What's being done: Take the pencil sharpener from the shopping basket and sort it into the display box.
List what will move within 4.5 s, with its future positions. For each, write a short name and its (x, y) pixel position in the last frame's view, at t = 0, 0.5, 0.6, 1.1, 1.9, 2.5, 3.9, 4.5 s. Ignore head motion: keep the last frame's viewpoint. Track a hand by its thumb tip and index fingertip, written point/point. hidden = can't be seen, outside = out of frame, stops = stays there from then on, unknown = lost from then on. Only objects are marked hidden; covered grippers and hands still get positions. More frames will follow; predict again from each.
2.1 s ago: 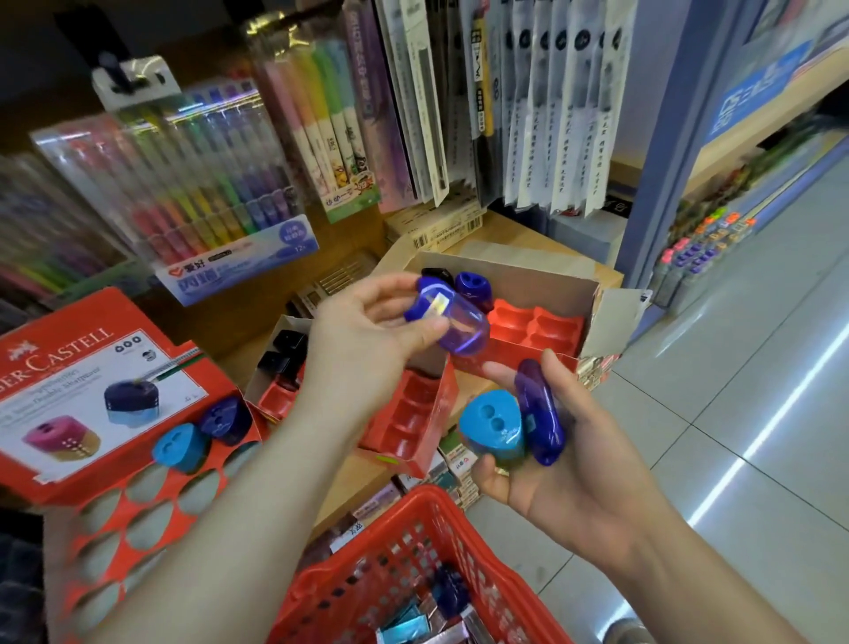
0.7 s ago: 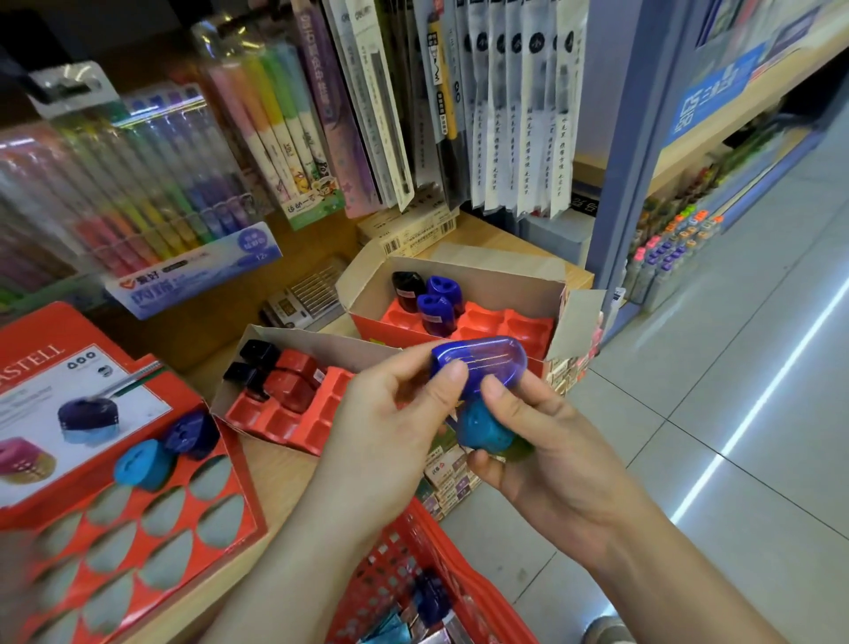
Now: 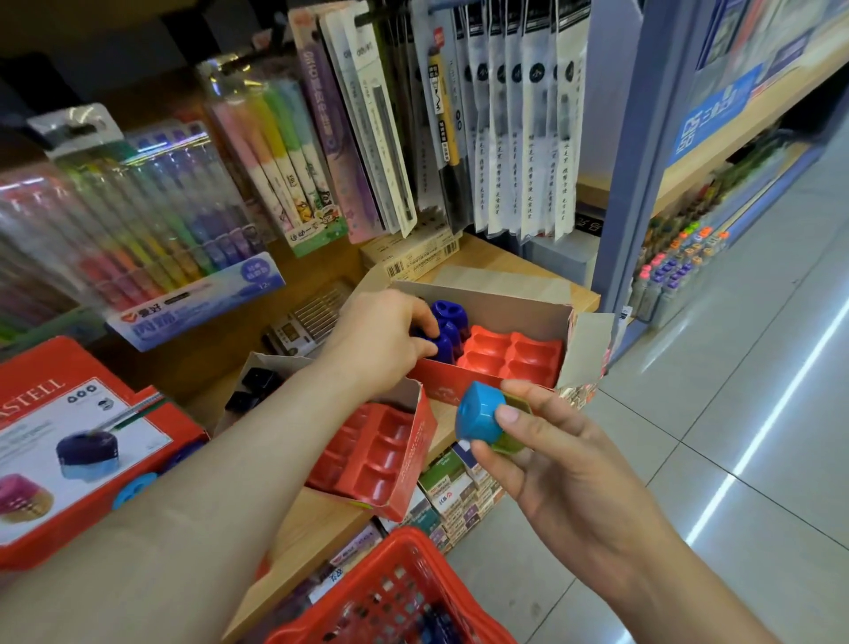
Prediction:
turquoise and green triangular sharpener: (486, 416) (466, 402) (462, 402) (139, 527) (143, 541) stops
left hand: (438, 341)/(440, 324) (429, 331)/(437, 329) (442, 350)/(449, 355) (151, 556)/(98, 517) (162, 565)/(134, 531) outside outside outside
right hand: (497, 424)/(487, 383) (489, 426)/(485, 384) (485, 434)/(484, 389) (216, 552)/(194, 509) (227, 594)/(230, 529) outside outside outside

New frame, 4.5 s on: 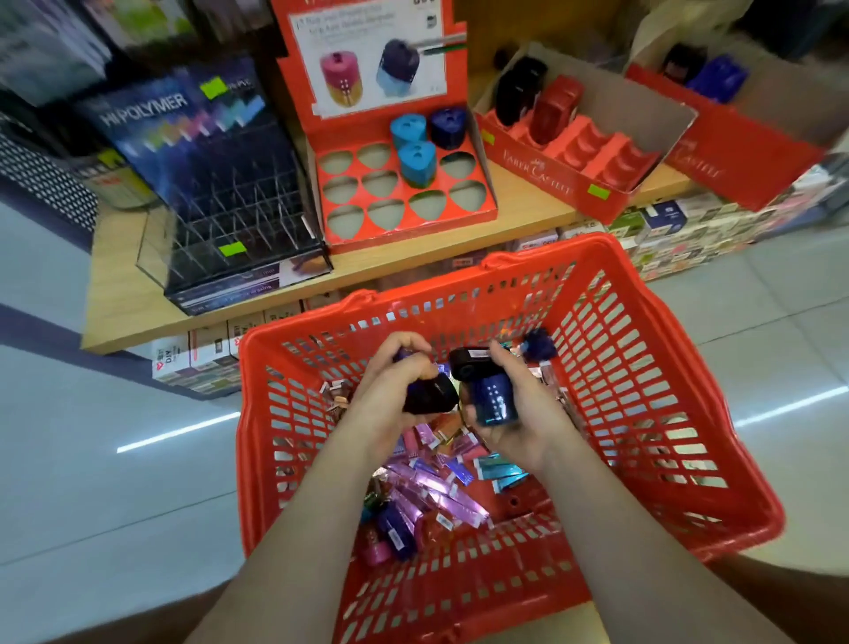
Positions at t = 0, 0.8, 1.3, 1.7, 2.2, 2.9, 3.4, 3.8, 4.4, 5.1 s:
blue flat sleeve sharpener: (409, 359) (439, 275) (465, 185) (526, 116) (575, 97) (611, 115) (632, 95) stops
black flat sleeve sharpener: (430, 394) (469, 352) (548, 213) (615, 102) (758, 69) (745, 129) (740, 119) (721, 117) (693, 135) (523, 78)
black flat sleeve sharpener: (474, 363) (502, 316) (533, 143) (650, 40) (828, 6) (800, 88) (795, 83) (802, 93) (750, 105) (748, 95)
navy triangular sharpener: (492, 398) (528, 371) (616, 198) (679, 112) (818, 85) (799, 149) (801, 134) (797, 137) (779, 153) (774, 140)
left hand: (438, 367)/(433, 354) (481, 312)/(485, 262) (462, 138)/(484, 154) (511, 82)/(517, 99) (600, 59)/(601, 66) (610, 110)/(642, 83) (652, 82)/(642, 76) (666, 148)/(656, 146) (671, 200)/(695, 125) (516, 96)/(509, 72)
right hand: (481, 347)/(465, 362) (479, 291)/(433, 344) (521, 202)/(504, 229) (594, 131)/(572, 146) (786, 91)/(696, 131) (748, 142)/(675, 173) (726, 136)/(697, 146) (751, 126)/(693, 138) (691, 153)/(668, 146) (702, 137)/(645, 172)

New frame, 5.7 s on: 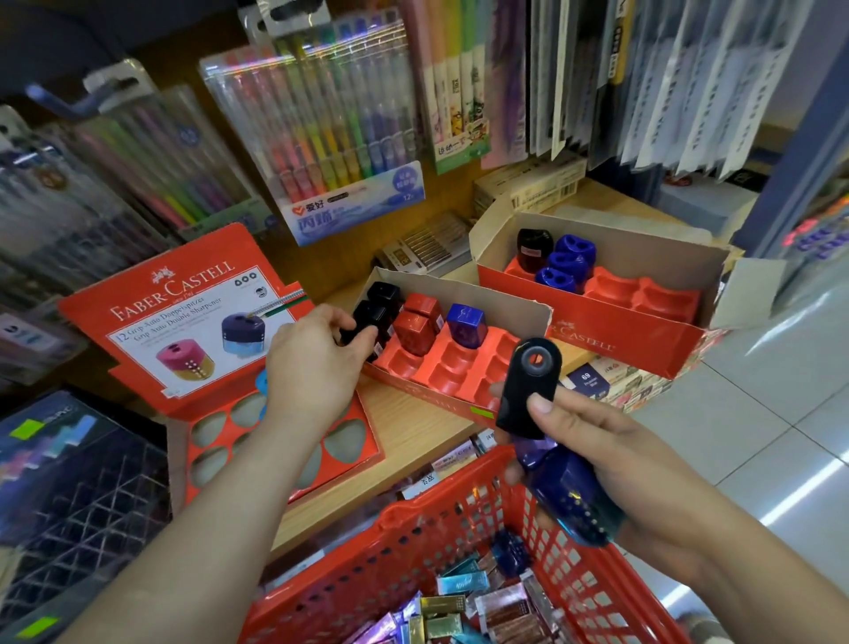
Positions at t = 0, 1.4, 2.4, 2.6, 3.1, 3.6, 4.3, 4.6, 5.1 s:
black flat sleeve sharpener: (528, 386) (513, 335) hidden hidden (512, 339) stops
translucent violet-blue oval sharpener: (535, 451) (573, 380) (575, 358) (592, 354) (601, 250) (632, 269) (615, 267) stops
navy triangular sharpener: (576, 495) (607, 452) (607, 452) (614, 443) (774, 344) (823, 316) (769, 354) (781, 309) (637, 338)
left hand: (370, 322)/(357, 326) (547, 339)/(517, 303) (567, 283)/(574, 314) (609, 324)/(597, 324) (631, 232)/(620, 208) (646, 241)/(644, 241) (574, 256)/(557, 266) (625, 254)/(632, 269) (661, 355)/(638, 301)
right hand: (531, 411)/(493, 413) (575, 375)/(551, 370) (590, 369)/(570, 345) (591, 368)/(585, 334) (790, 337)/(742, 285) (783, 299)/(796, 266) (762, 324)/(756, 304) (730, 304)/(809, 259) (687, 334)/(613, 322)

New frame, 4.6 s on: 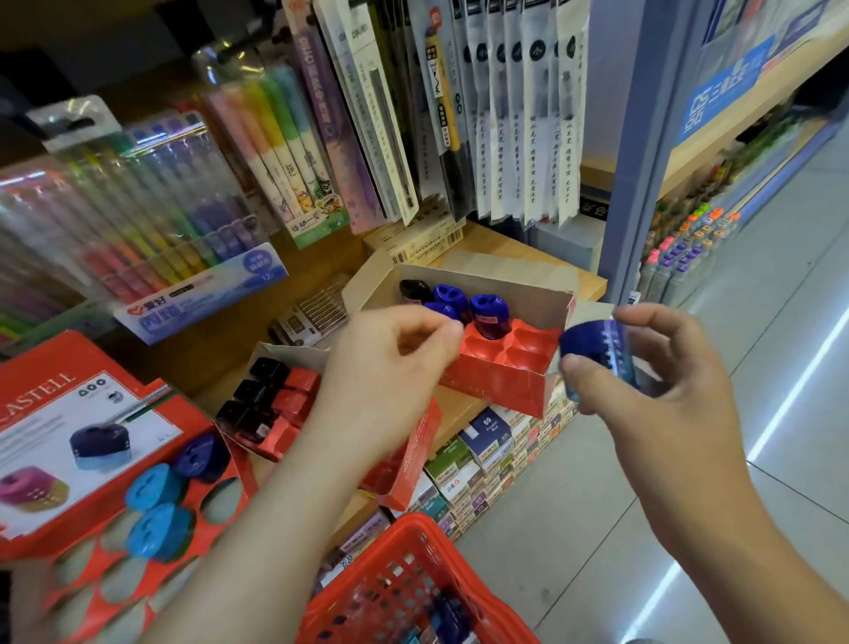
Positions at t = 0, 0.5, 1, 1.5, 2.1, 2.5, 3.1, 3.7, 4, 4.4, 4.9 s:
navy triangular sharpener: (597, 359) (471, 409) (230, 544) (204, 504) stops
left hand: (461, 321)/(473, 332) (481, 432)/(464, 373) (238, 542)/(229, 499) (218, 515)/(192, 478) outside outside outside outside outside outside outside
right hand: (555, 359)/(609, 310) (508, 402)/(459, 389) (258, 572)/(232, 529) (261, 615)/(229, 544) outside outside outside outside outside outside outside

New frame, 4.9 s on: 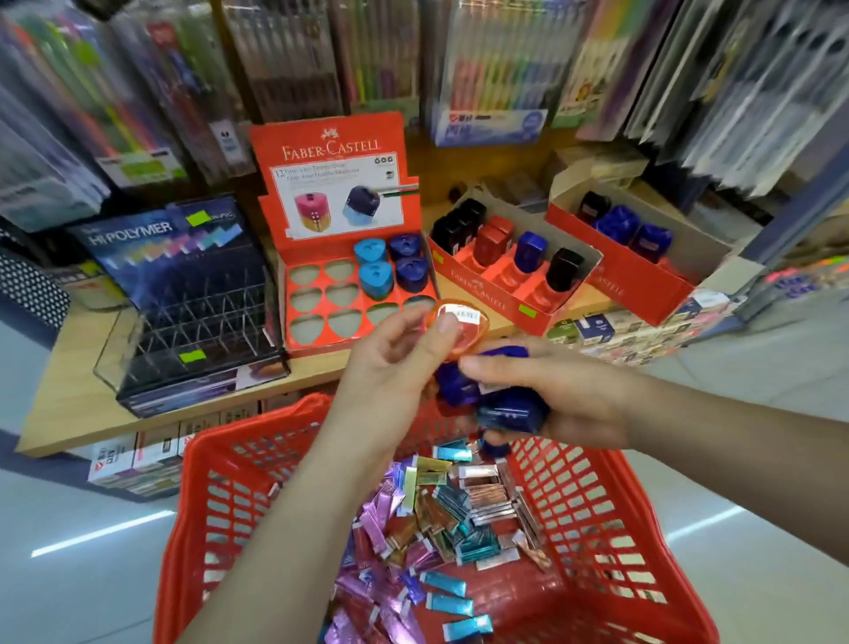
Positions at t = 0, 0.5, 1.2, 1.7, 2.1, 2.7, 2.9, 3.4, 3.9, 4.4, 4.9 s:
pink and orange triangular sharpener: (456, 327) (489, 269) (321, 245) (341, 259) stops
blue flat sleeve sharpener: (478, 376) (525, 314) (449, 294) (442, 292) (396, 257) (404, 253) (427, 224) (540, 185) (606, 182) (528, 253) (523, 258)
red flat sleeve sharpener: hidden hidden (428, 265) (418, 265) (381, 228) (438, 225) (461, 194) (684, 196) (760, 251) (679, 247) (607, 269)
navy triangular sharpener: (511, 410) (541, 360) (469, 331) (466, 327) (404, 302) (444, 308) (481, 265) (687, 262) (741, 307) (674, 308) (616, 321)
left hand: (464, 321)/(449, 304) (503, 295)/(500, 248) (334, 266)/(330, 221) (340, 263)/(344, 232) (370, 247)/(371, 234) (386, 246)/(389, 224) (410, 218)/(408, 194) (530, 179)/(544, 152) (601, 175)/(625, 149) (516, 250)/(551, 230) (538, 249)/(532, 228)
right hand: (461, 368)/(445, 379) (498, 312)/(482, 322) (424, 290)/(417, 292) (418, 289)/(409, 290) (370, 247)/(361, 247) (415, 245)/(408, 241) (443, 205)/(434, 213) (676, 208)/(696, 154) (760, 245)/(782, 224) (685, 250)/(687, 209) (622, 266)/(617, 254)

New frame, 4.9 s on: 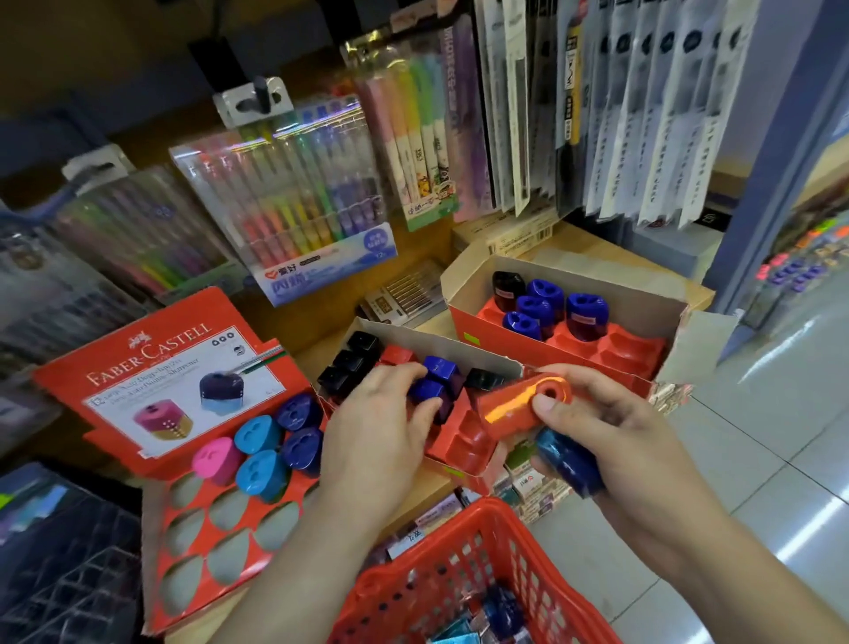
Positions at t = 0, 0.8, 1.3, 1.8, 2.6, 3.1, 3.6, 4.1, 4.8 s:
red flat sleeve sharpener: (521, 405) (348, 406) (374, 401) (374, 404) (374, 404) (374, 404) (374, 404) (374, 404) hidden
navy triangular sharpener: (569, 461) (535, 440) (521, 417) (505, 426) (269, 487) (316, 492) (316, 488) stops
left hand: (436, 388)/(425, 358) (366, 404)/(342, 373) (386, 393)/(370, 381) (563, 485)/(527, 377) (281, 517)/(257, 469) (310, 519)/(300, 469) (316, 505)/(309, 477) outside outside
right hand: (536, 403)/(528, 379) (532, 451)/(525, 393) (531, 409)/(497, 391) (499, 453)/(521, 417) (335, 558)/(298, 494) (348, 565)/(327, 516) (347, 578)/(323, 512) outside outside

